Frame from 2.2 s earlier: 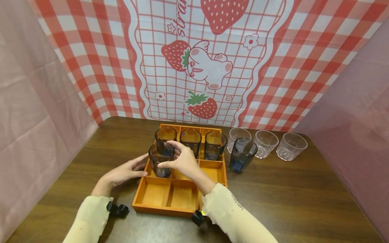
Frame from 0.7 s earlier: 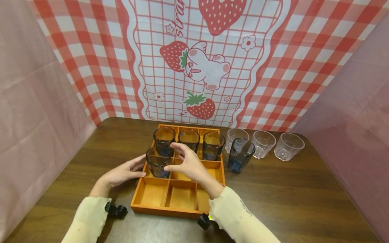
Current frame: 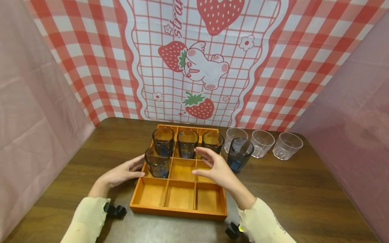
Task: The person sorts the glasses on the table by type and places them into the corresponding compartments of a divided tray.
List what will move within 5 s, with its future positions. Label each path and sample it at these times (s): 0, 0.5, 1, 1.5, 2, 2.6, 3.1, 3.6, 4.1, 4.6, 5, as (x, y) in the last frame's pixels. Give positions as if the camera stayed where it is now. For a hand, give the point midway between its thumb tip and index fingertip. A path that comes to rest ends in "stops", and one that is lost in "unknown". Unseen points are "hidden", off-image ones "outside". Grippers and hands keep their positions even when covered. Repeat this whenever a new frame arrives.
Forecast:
dark tinted glass: (239, 155) (239, 155) (239, 155) (239, 155) (240, 155) (241, 155) (235, 153) (211, 157) (193, 158) (188, 161) (187, 163)
right hand: (197, 158) (219, 152) (243, 144) (249, 147) (248, 148) (250, 148) (246, 147) (221, 150) (201, 150) (195, 153) (193, 157)

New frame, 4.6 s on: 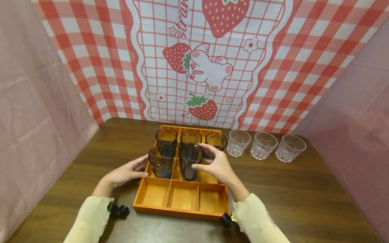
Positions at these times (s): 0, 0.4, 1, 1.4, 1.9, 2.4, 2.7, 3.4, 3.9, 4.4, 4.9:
clear faceted glass: (290, 148) (290, 148) (290, 148) (290, 148) (290, 148) (290, 148) (290, 148) (290, 148) (291, 149) (291, 156) (278, 163)
right hand: (198, 153) (196, 158) (198, 158) (216, 152) (255, 146) (292, 140) (299, 140) (300, 146) (300, 146) (301, 153) (287, 161)

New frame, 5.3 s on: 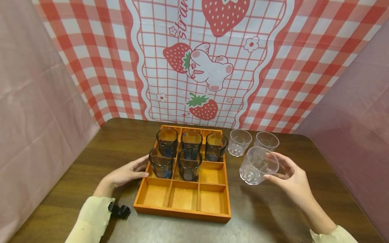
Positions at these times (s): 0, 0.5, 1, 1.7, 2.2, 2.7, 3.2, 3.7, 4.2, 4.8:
clear faceted glass: (258, 165) (222, 171) (183, 181) (158, 179) (156, 183) (155, 187) stops
right hand: (270, 164) (232, 168) (193, 176) (168, 176) (166, 180) (163, 184) (163, 186) (162, 187) (165, 188) (184, 189)

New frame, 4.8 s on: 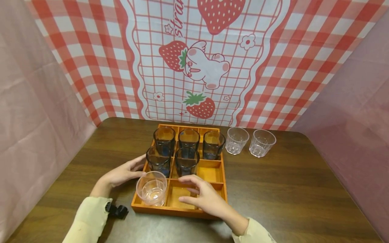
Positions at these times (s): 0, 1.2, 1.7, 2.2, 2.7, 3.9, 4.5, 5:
clear faceted glass: (262, 143) (262, 143) (262, 143) (262, 143) (262, 143) (251, 163) (227, 168) (206, 175)
right hand: (182, 188) (252, 161) (269, 146) (269, 142) (268, 140) (260, 159) (235, 165) (215, 171)

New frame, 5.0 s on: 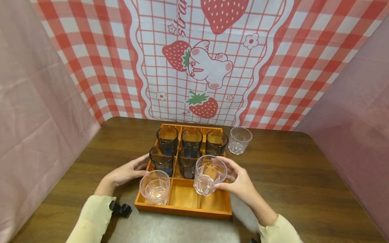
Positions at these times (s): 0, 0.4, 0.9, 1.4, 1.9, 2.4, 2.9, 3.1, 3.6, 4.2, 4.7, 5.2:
clear faceted glass: (209, 175) (202, 181) (194, 185) (190, 187) (188, 189) stops
right hand: (218, 170) (209, 177) (201, 181) (198, 184) (195, 187) (194, 189) (211, 176) (225, 166) (245, 152) (249, 142) (246, 138) (246, 139)

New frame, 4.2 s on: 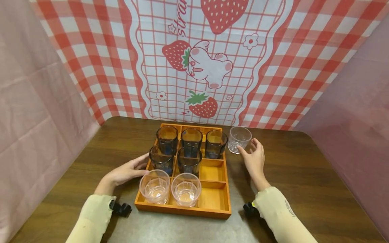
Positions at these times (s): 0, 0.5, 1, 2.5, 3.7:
clear faceted glass: (239, 140) (239, 140) (240, 140) (240, 165) (219, 186)
right hand: (248, 141) (246, 138) (246, 138) (250, 163) (228, 183)

